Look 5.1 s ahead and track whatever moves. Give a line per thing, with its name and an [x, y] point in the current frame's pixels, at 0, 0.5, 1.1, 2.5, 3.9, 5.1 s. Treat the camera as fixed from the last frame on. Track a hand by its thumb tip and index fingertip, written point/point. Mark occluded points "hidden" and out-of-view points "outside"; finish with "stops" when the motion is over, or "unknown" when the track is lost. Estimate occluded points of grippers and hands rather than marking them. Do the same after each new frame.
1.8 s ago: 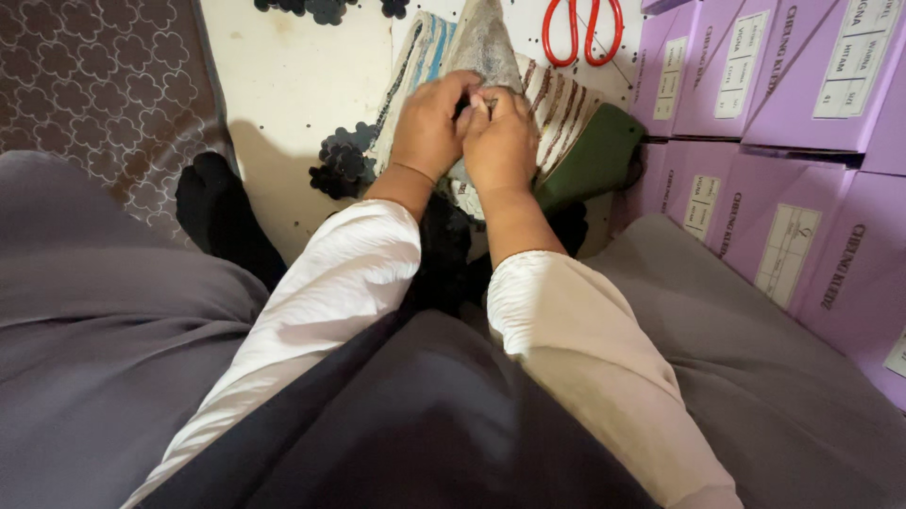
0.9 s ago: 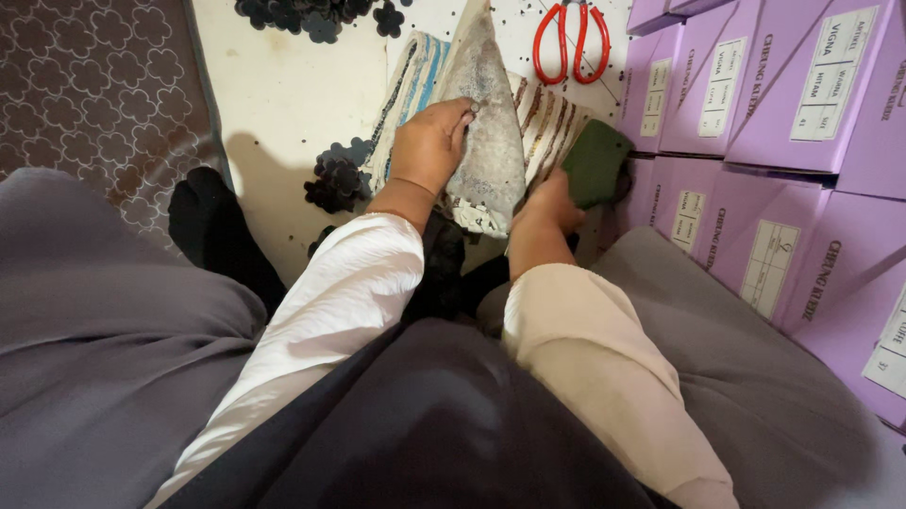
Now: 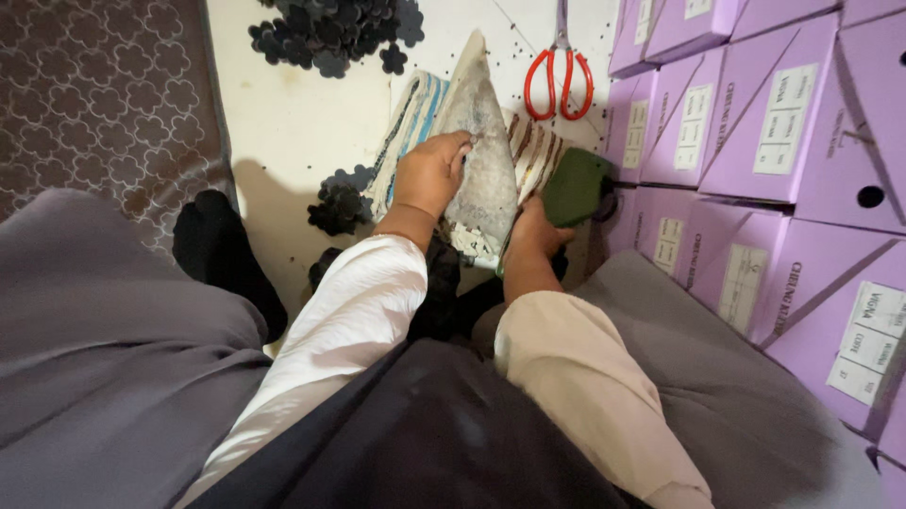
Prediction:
green plastic shoe last: [571, 192] [571, 192] [570, 191] [476, 145] [465, 151] [558, 210]
thin metal hole punch: [473, 137] [473, 137] [470, 138] hidden hidden [460, 152]
left hand: [467, 148]/[469, 137] [466, 149]/[468, 136] [465, 148]/[468, 138] [449, 150]/[453, 142] [446, 151]/[454, 147] [442, 168]/[432, 136]
right hand: [540, 200]/[566, 222] [537, 199]/[561, 219] [541, 195]/[564, 213] [450, 193]/[481, 147] [449, 208]/[481, 151] [461, 153]/[461, 145]

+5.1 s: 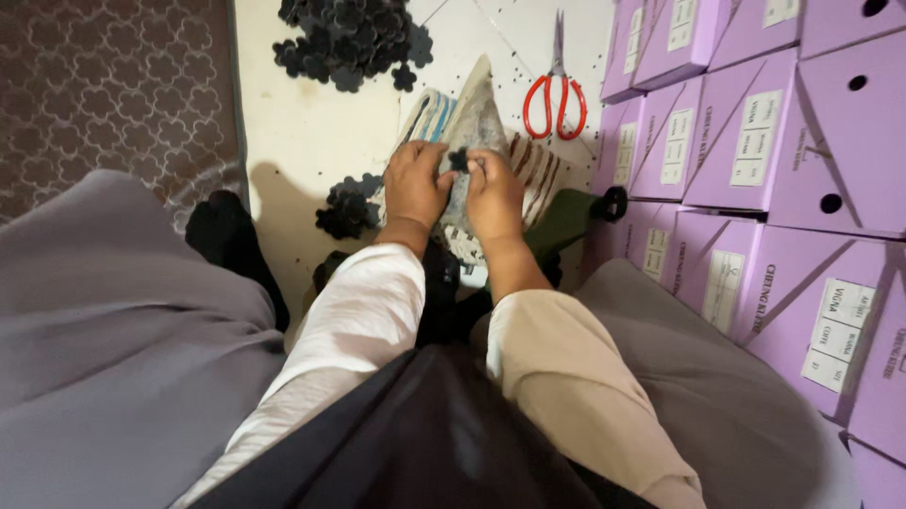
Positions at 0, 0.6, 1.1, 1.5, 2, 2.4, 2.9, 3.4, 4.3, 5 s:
thin metal hole punch: [471, 160] [482, 147] [485, 172] [483, 161] [479, 153] [482, 155] [487, 172] [487, 173] [484, 174] [501, 165]
black flower cutout: [459, 160] [466, 135] [476, 162] [476, 145] [478, 141] [424, 101] [395, 119] hidden hidden hidden
left hand: [453, 175]/[444, 145] [468, 141]/[466, 130] [471, 159]/[465, 156] [465, 156]/[462, 143] [466, 147]/[464, 136] [426, 108]/[414, 93] [396, 117]/[398, 117] [317, 94]/[300, 86] [356, 206]/[347, 202] [464, 157]/[464, 144]
right hand: [472, 161]/[473, 153] [489, 160]/[493, 151] [489, 179]/[498, 173] [485, 173]/[491, 172] [483, 157]/[474, 177] [477, 160]/[464, 177] [480, 176]/[472, 186] [480, 178]/[475, 190] [473, 180]/[471, 190] [501, 164]/[508, 155]

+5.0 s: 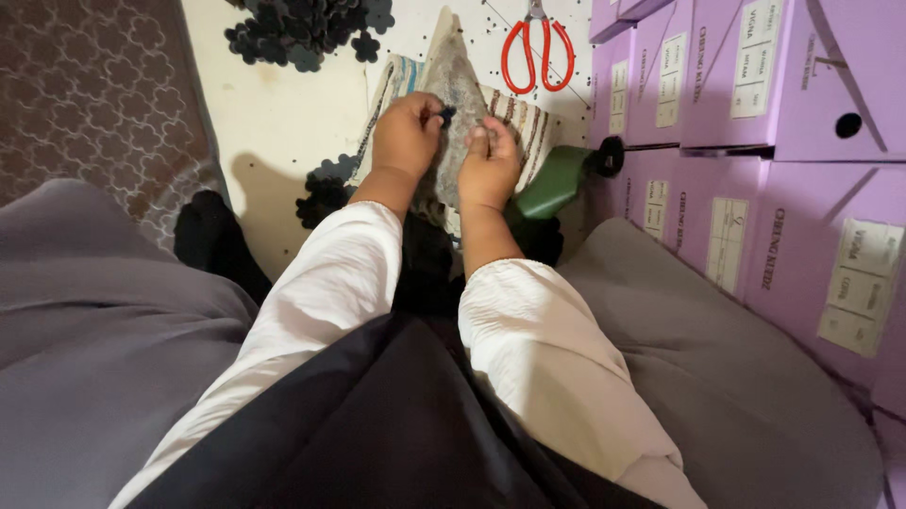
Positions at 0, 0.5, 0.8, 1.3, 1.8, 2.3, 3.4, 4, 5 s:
green plastic shoe last: [553, 184] [553, 184] [553, 184] [553, 184] [553, 184] [556, 178] [449, 82] [503, 42] [462, 67]
thin metal hole punch: [478, 124] [461, 112] [455, 116] [456, 114] [454, 108] [444, 103] hidden hidden hidden
left hand: [436, 121]/[434, 106] [436, 119]/[402, 89] [435, 119]/[399, 91] [415, 120]/[405, 92] [445, 118]/[452, 95] [437, 106]/[444, 93] [433, 111]/[445, 97] [436, 114]/[448, 99] [434, 115]/[445, 105]
right hand: [478, 124]/[485, 113] [471, 118]/[470, 112] [461, 122]/[459, 115] [456, 116]/[455, 110] [443, 120]/[454, 104] [543, 162]/[553, 174] [433, 139]/[478, 77] [451, 103]/[528, 54] [440, 119]/[490, 67]

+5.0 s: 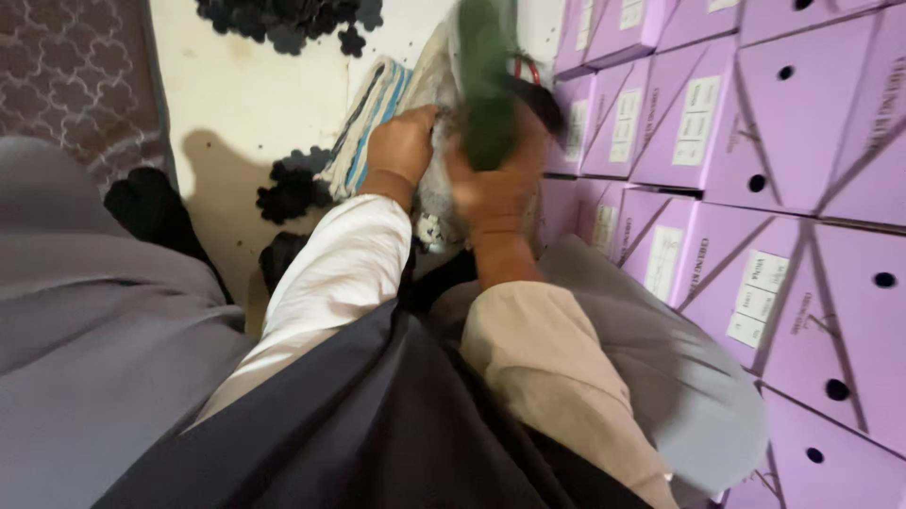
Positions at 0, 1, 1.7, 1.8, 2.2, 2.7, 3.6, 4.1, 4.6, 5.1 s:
green plastic shoe last: [486, 96] [522, 194] stops
thin metal hole punch: hidden [439, 119] [433, 106] [434, 112] [429, 117] [440, 134] [432, 145] [426, 149] [418, 147] [416, 146]
black flower cutout: hidden [427, 119] [420, 90] [419, 90] [423, 95] [369, 66] hidden hidden hidden hidden
left hand: [420, 125]/[430, 118] [415, 136]/[413, 114] [408, 93]/[408, 90] [408, 96]/[406, 91] [413, 100]/[411, 87] [368, 71]/[363, 60] [270, 141]/[261, 142] [307, 172]/[284, 152] [289, 159]/[277, 159] [296, 137]/[284, 130]
right hand: [453, 136]/[509, 101] [435, 128]/[453, 86] [444, 123]/[451, 115] [441, 127]/[447, 121] [435, 120]/[422, 134] [442, 147]/[427, 157] [426, 161]/[423, 158] [417, 162]/[412, 165] [411, 156]/[406, 160] [413, 162]/[414, 158]

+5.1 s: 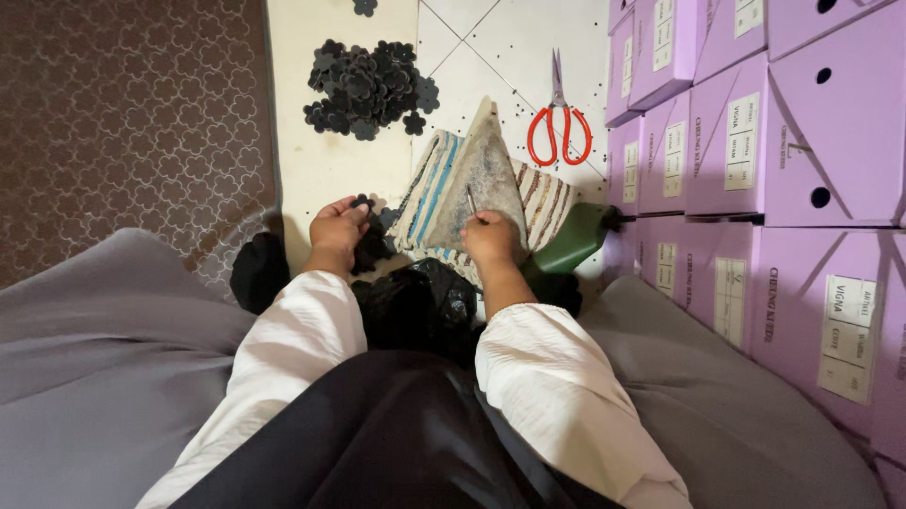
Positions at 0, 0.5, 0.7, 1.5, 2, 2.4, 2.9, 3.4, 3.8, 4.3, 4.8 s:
green plastic shoe last: [572, 239] [572, 239] [572, 239] [572, 239] [572, 239] [572, 239] [580, 234] [581, 227] [525, 118] [518, 120] [537, 128]
thin metal hole punch: [471, 201] [480, 190] [490, 185] [491, 189] [487, 188] [483, 182] stops
black flower cutout: [361, 204] [419, 164] [462, 179] [471, 185] [470, 185] hidden hidden hidden hidden hidden hidden
left hand: [366, 202]/[358, 197] [416, 176]/[410, 166] [457, 177]/[453, 170] [465, 191]/[432, 163] [456, 194]/[434, 161] [480, 190]/[485, 174] [482, 185]/[482, 176] stops
right hand: [468, 215]/[471, 212] [479, 192]/[484, 184] [506, 174]/[501, 172] [498, 189]/[496, 189] [488, 187]/[489, 184] [479, 186]/[483, 180] [548, 221]/[581, 235] [541, 232]/[561, 237] [488, 182]/[561, 139] [475, 190]/[528, 149] [475, 194]/[526, 155]

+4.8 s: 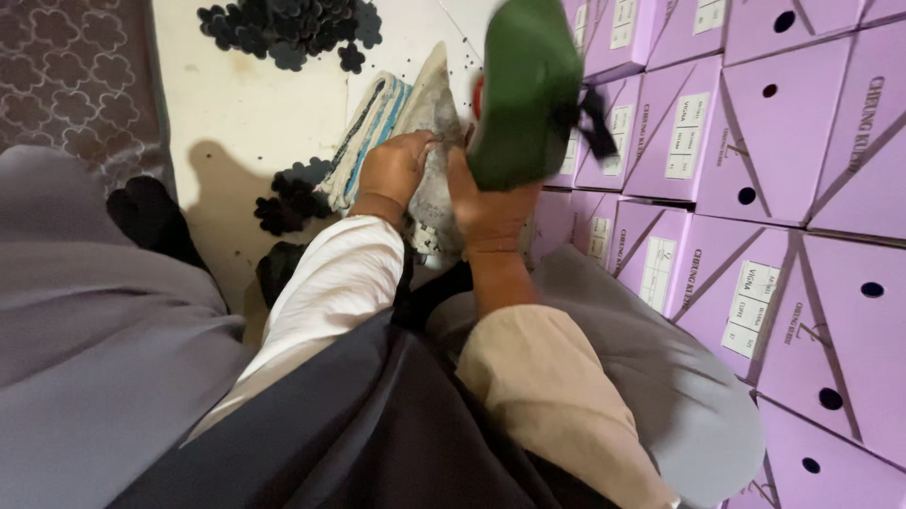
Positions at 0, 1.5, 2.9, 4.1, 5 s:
green plastic shoe last: [524, 102] [508, 135] [507, 204] stops
thin metal hole punch: [436, 137] [434, 140] [434, 142] [419, 136] [439, 163]
black flower cutout: hidden hidden [420, 144] [410, 97] hidden
left hand: [430, 144]/[430, 137] [433, 144]/[431, 140] [413, 160]/[399, 121] [400, 110]/[395, 92] [248, 77]/[236, 69]
right hand: [447, 161]/[506, 127] [468, 175]/[514, 150] [430, 138]/[433, 132] [426, 145]/[412, 159] [438, 169]/[429, 179]

